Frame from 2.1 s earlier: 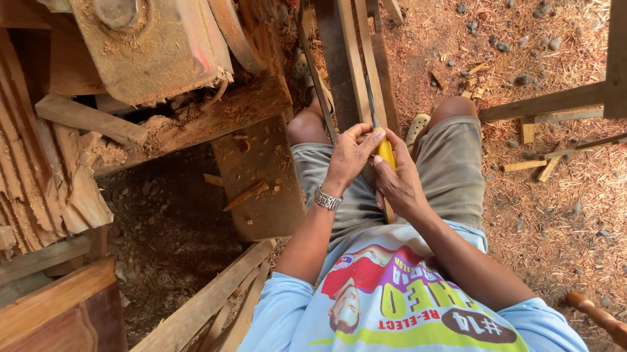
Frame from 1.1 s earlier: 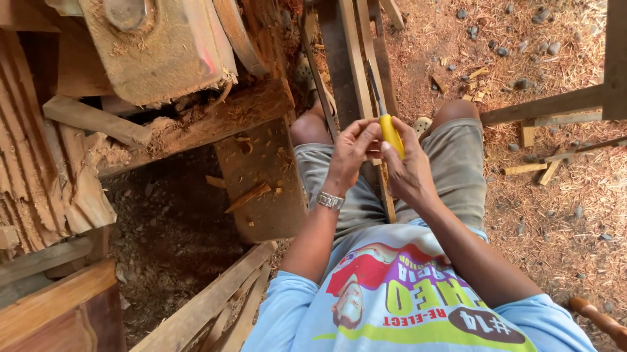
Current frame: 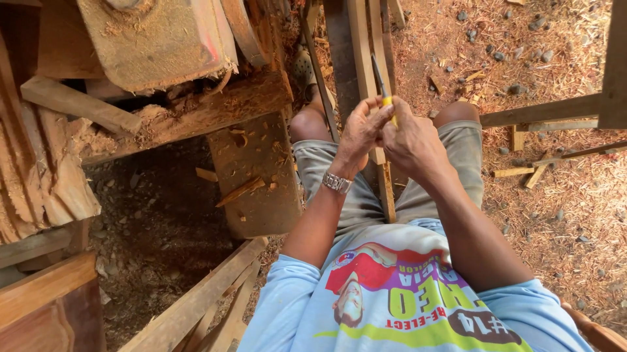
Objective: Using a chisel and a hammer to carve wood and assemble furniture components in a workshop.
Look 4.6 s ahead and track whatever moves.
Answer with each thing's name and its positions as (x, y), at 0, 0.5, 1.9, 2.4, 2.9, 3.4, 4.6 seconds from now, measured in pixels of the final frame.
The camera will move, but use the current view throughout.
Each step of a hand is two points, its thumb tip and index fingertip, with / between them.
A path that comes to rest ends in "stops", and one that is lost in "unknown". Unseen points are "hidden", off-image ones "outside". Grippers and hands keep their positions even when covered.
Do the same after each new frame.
yellow-handled chisel: (386, 98) (392, 77) (431, 76) (399, 1) (415, 169) (412, 50) (404, 190)
left hand: (388, 108)/(386, 98) (387, 92)/(392, 79) (383, 171)/(361, 139) (342, 161)/(335, 143) (338, 158)/(333, 144) (336, 160)/(335, 148) (333, 163)/(335, 153)
right hand: (386, 123)/(398, 93) (396, 99)/(400, 72) (415, 65)/(418, 71) outside (393, 152)/(400, 160) (394, 37)/(394, 46) (381, 183)/(392, 190)

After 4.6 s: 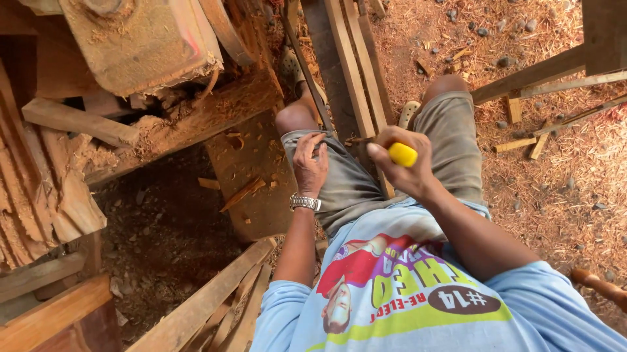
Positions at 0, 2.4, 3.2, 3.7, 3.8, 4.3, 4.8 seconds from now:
yellow-handled chisel: (390, 150) (361, 35) (357, 26) (373, 58) (376, 65) (402, 73) (384, 35)
right hand: (366, 146)/(379, 153) (337, 32)/(347, 41) (332, 25)/(337, 30) unknown

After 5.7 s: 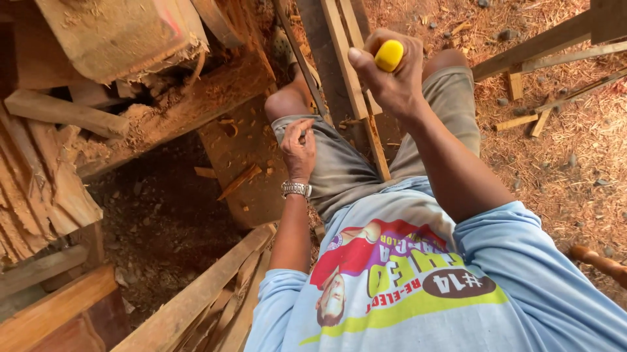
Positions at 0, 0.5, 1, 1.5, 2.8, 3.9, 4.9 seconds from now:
yellow-handled chisel: (384, 59) (393, 129) (399, 50) (371, 48) outside (138, 34) outside
left hand: (309, 127)/(312, 118) (309, 127)/(311, 119) (309, 127)/(311, 119) (310, 129)/(313, 120) (389, 172)/(394, 169) (132, 1)/outside unknown
right hand: (352, 46)/(367, 64) (370, 114)/(385, 126) (372, 32)/(379, 55) (350, 42)/(367, 60) outside (530, 45)/(530, 29) outside

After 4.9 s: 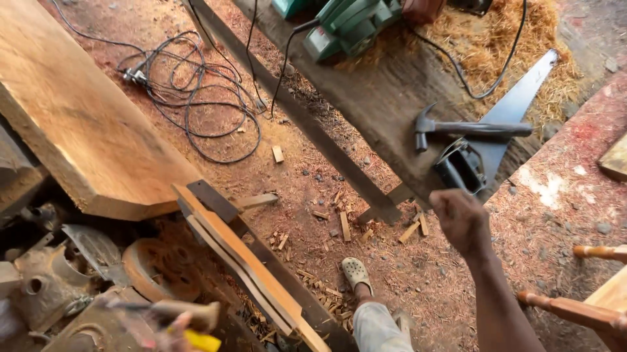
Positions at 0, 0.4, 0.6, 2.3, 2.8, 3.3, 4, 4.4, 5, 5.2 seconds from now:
yellow-handled chisel: (288, 231) (364, 157) (399, 103) (393, 108) (393, 108) (393, 108) (393, 108) (393, 108) hidden hidden
wide chisel with wooden handle: (279, 203) (376, 129) (408, 84) (406, 115) (406, 115) (406, 115) (406, 115) (406, 115) hidden hidden
claw hammer with dark handle: (468, 128) (475, 128) (473, 126) hidden hidden hidden (313, 284) (327, 296) (335, 287) (322, 280)
grooved wooden rail with curved edge and tenons: (247, 266) (247, 266) (247, 266) (247, 266) (249, 246) (250, 284) (310, 302) (323, 284) (328, 290) (325, 294)
right hand: (432, 200)/(433, 202) (447, 144)/(454, 122) (448, 136)/(456, 116) unknown

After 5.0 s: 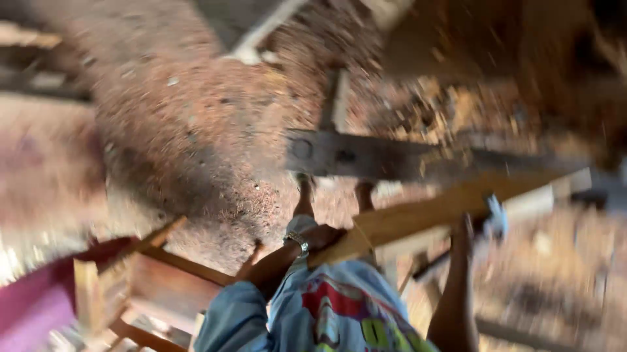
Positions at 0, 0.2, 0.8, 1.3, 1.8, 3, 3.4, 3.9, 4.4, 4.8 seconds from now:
claw hammer with dark handle: (465, 244) (479, 239) (408, 230) (155, 205) (25, 49) outside outside outside outside hidden
grooved wooden rail with curved edge and tenons: (451, 215) (448, 208) (410, 188) (239, 140) outside outside outside outside outside outside
left hand: (340, 229)/(344, 226) (349, 222)/(339, 229) (264, 190)/(259, 184) (40, 170)/(55, 162) outside outside outside outside outside outside
right hand: (470, 223)/(491, 230) (480, 205)/(506, 204) (412, 212)/(415, 201) (128, 188)/(177, 138) outside outside outside outside outside unknown

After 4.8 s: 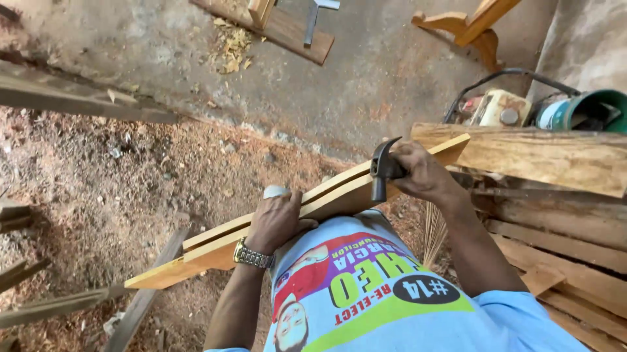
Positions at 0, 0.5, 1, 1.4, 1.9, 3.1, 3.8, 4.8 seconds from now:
claw hammer with dark handle: (407, 171) (327, 40) outside outside outside outside outside outside
grooved wooden rail with curved edge and tenons: (309, 210) (243, 81) (164, 10) outside outside outside outside outside
left hand: (319, 225)/(296, 198) (245, 96)/(231, 77) outside outside outside outside outside outside
right hand: (389, 180)/(385, 159) (307, 50)/(306, 22) outside outside outside outside outside outside

